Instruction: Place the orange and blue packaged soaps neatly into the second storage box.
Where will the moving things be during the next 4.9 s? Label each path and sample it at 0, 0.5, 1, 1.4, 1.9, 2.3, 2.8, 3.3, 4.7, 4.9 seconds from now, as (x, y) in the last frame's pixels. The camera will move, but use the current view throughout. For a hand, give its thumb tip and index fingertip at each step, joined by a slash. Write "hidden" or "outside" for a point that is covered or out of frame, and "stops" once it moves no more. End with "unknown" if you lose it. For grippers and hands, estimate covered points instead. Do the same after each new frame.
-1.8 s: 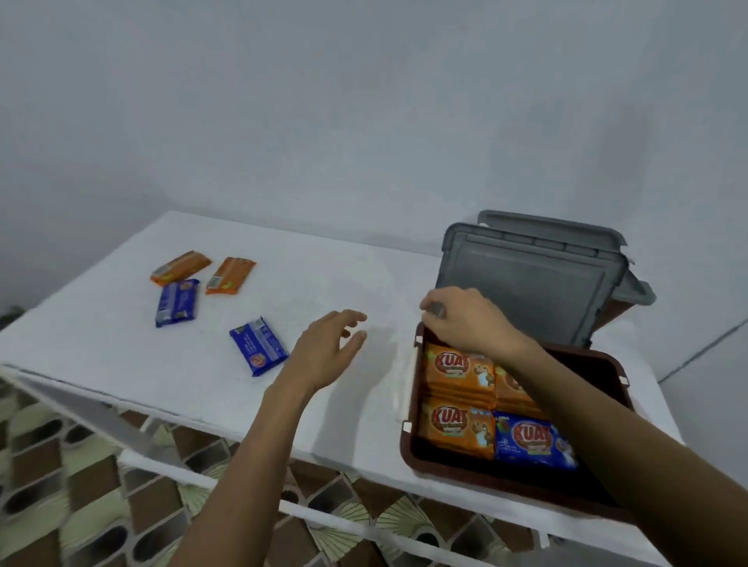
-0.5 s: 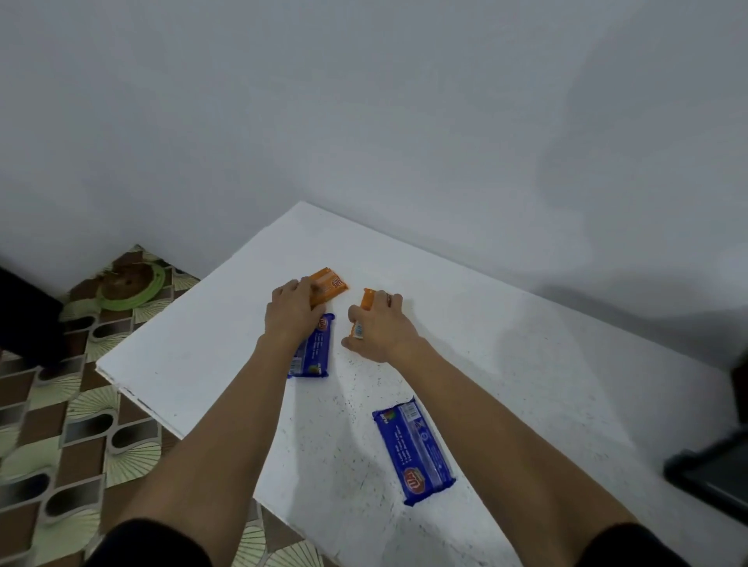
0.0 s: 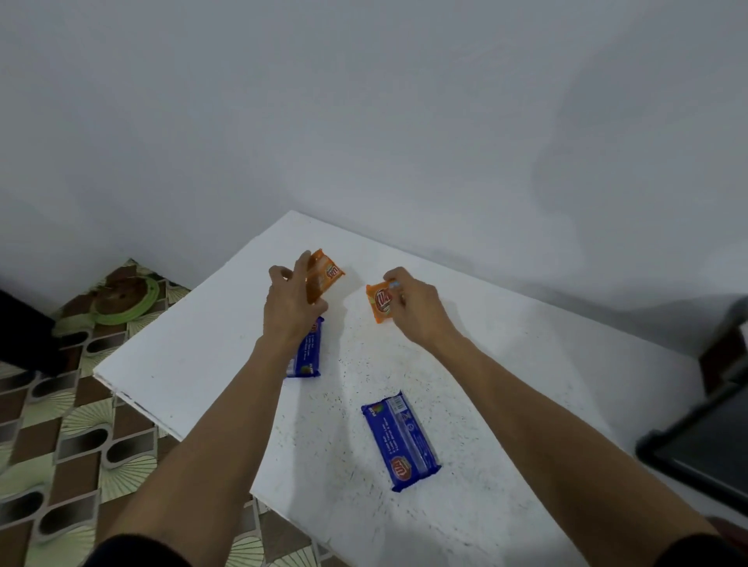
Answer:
orange packaged soap: (319, 276) (405, 313) (738, 528) outside outside outside outside outside outside outside
orange packaged soap: (383, 300) (515, 347) outside outside outside outside outside outside hidden hidden
left hand: (325, 300)/(305, 257) (426, 329)/(382, 282) (659, 492)/(620, 399) outside/(741, 514) outside/(747, 534) outside outside outside (733, 566)/(736, 549) outside/(733, 552)
right hand: (397, 292)/(387, 281) (522, 324)/(505, 307) outside outside outside outside outside outside outside outside

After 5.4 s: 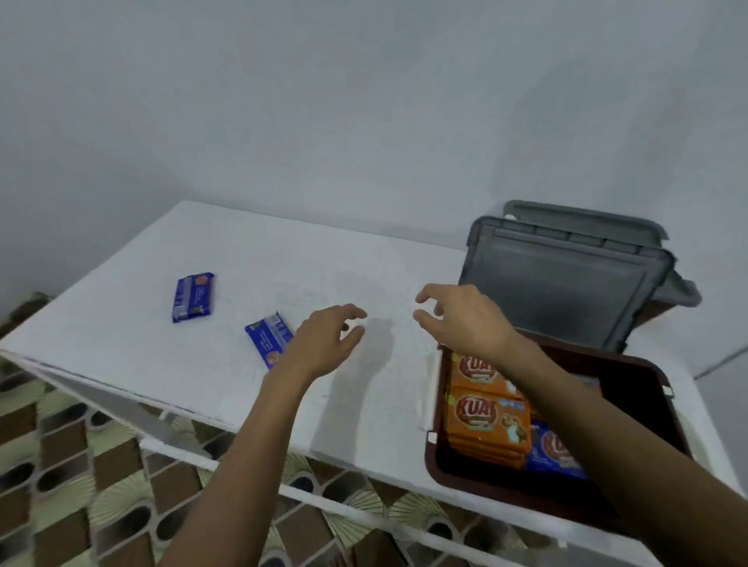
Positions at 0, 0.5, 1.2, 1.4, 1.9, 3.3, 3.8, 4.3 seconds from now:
blue packaged soap: (193, 297) (193, 297) (192, 296) (203, 294) (286, 285) (477, 316) stops
blue packaged soap: (271, 340) (271, 340) (268, 343) (276, 332) (351, 294) (592, 409) (579, 446) (570, 448)
left hand: (362, 326)/(366, 314) (203, 306)/(200, 301) (209, 308)/(186, 298) (218, 304)/(197, 292) (310, 304)/(262, 251) (491, 328)/(469, 290) stops
right hand: (415, 307)/(416, 295) (257, 317)/(268, 306) (246, 343)/(256, 309) (252, 328)/(264, 293) (350, 298)/(354, 261) (608, 412)/(601, 376) (591, 447)/(578, 410) (580, 449)/(577, 419)

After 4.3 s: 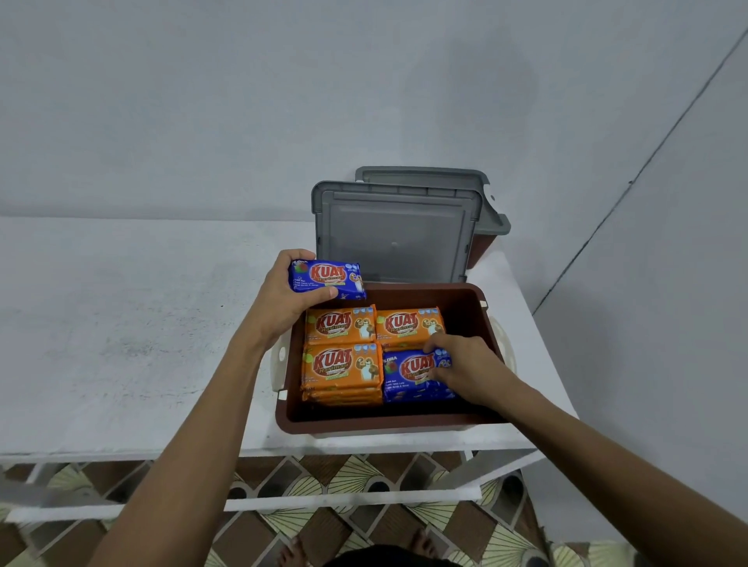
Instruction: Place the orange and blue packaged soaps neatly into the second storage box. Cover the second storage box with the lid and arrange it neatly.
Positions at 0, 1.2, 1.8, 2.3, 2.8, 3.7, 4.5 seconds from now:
blue packaged soap: (327, 278) (385, 305) (424, 351) (416, 362) stops
gray storage box lid: (395, 233) (395, 233) (395, 233) (395, 233) (395, 233) (392, 242) (380, 229)
left hand: (333, 285)/(311, 255) (373, 305)/(363, 273) (335, 304)/(337, 294) (335, 306)/(336, 296) (336, 308)/(336, 297) (322, 240)/(307, 238) (266, 229)/(283, 239)
right hand: (426, 370)/(425, 347) (413, 302)/(410, 282) (445, 346)/(440, 328) (435, 354)/(434, 338) (432, 356)/(430, 340) (464, 243)/(470, 252) (486, 214)/(477, 237)

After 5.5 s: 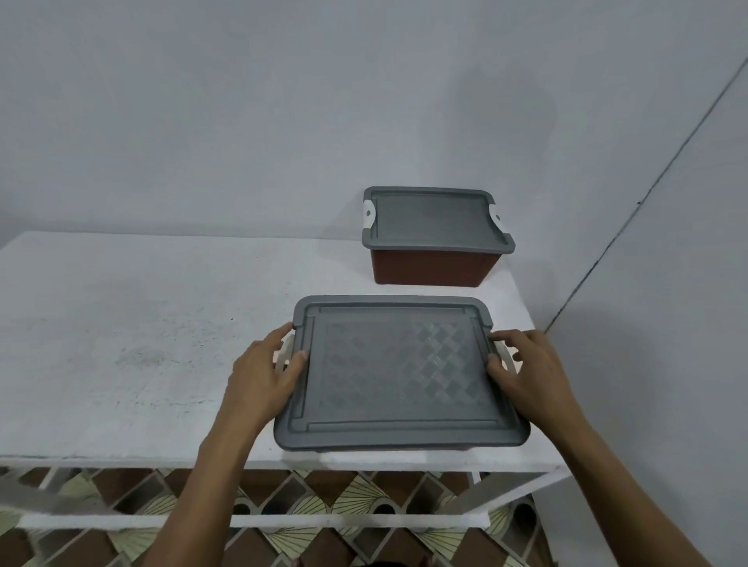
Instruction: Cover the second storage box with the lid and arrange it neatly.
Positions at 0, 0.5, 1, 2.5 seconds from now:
gray storage box lid: (397, 369) (398, 370) (399, 369) (449, 299)
brown storage box: (397, 395) (397, 395) (398, 395) (448, 332)
left hand: (307, 346)/(292, 317) (306, 346)/(291, 354) (312, 343)/(303, 350) (371, 277)/(369, 274)
right hand: (487, 354)/(491, 335) (487, 354)/(494, 348) (486, 350)/(492, 345) (519, 283)/(529, 281)

